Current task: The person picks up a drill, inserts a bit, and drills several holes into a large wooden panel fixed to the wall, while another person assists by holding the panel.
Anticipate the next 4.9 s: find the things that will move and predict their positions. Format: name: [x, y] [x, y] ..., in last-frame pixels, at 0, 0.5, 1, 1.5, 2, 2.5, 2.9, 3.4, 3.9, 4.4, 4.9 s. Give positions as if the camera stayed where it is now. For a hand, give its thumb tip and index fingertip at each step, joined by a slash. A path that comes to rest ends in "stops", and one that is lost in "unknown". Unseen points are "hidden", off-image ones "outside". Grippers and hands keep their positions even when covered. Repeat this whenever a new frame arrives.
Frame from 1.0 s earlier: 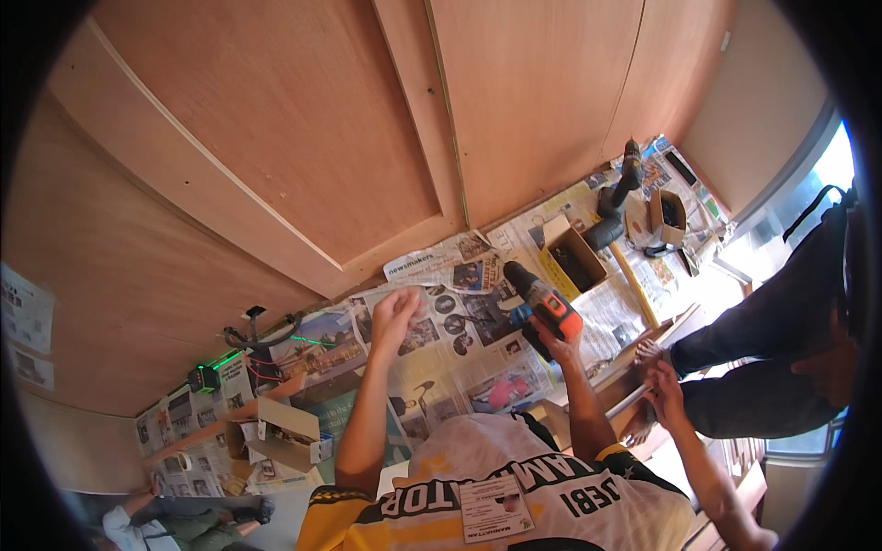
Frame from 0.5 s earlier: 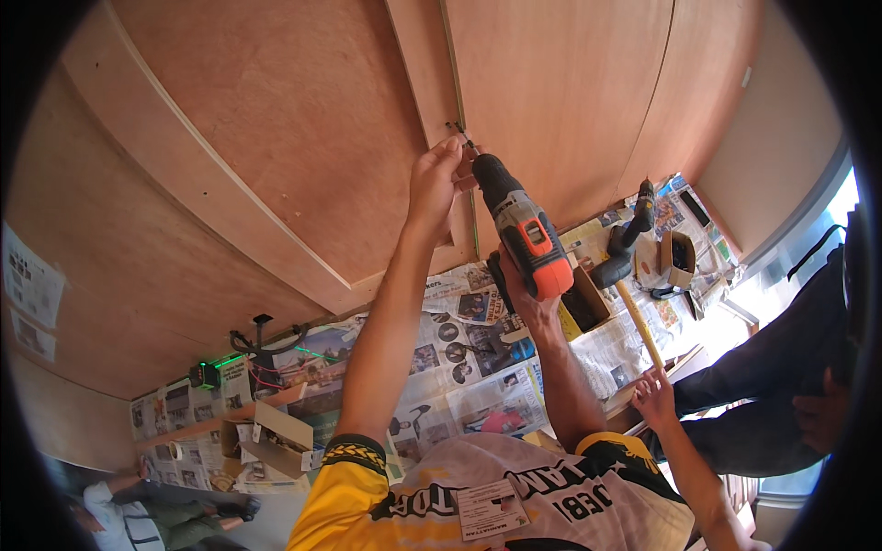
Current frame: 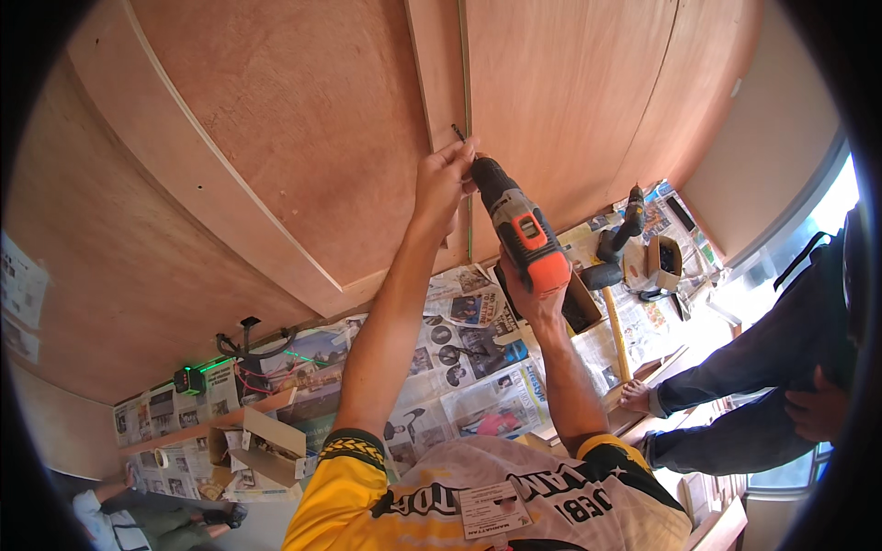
orange and black cordless drill: [522, 231] [534, 225] [538, 269] [566, 351] [533, 384] [535, 377] stops
left hand: [469, 146]/[478, 142] [456, 136]/[476, 136] [455, 133]/[470, 134] [458, 122]/[457, 124] [456, 157]/[461, 153] [445, 346]/[436, 339] [435, 120]/[415, 95] [446, 125]/[429, 98] [422, 267]/[417, 248] [455, 386]/[461, 366] outside
right hand: [502, 258]/[514, 244] [547, 246]/[555, 220] [540, 283]/[551, 259] [538, 361]/[547, 352] [512, 402]/[521, 387] [523, 397]/[528, 381] [533, 400]/[539, 386] [594, 372]/[599, 352] [599, 335]/[599, 320] [597, 344]/[596, 333] [575, 303]/[575, 290]

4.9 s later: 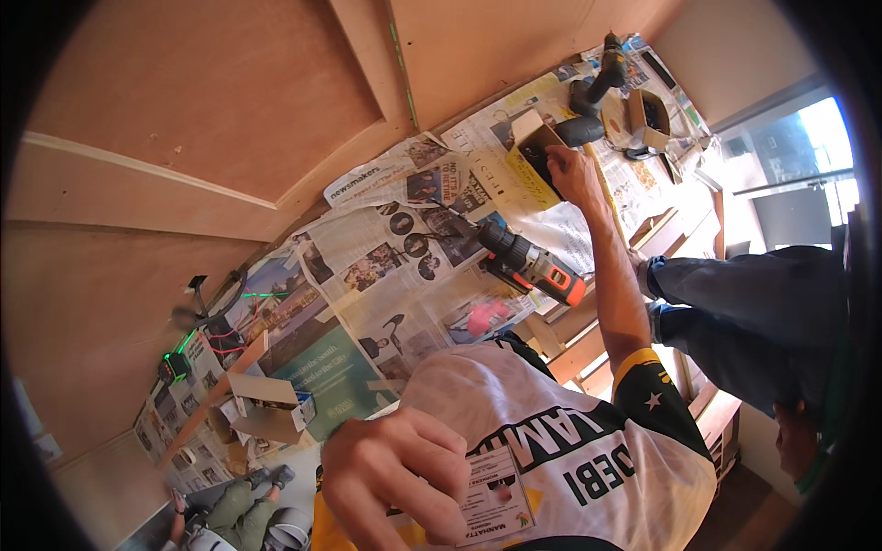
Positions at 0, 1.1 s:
left hand: outside [412, 270]/[409, 258]
right hand: [554, 163]/[550, 148] [581, 247]/[582, 234]

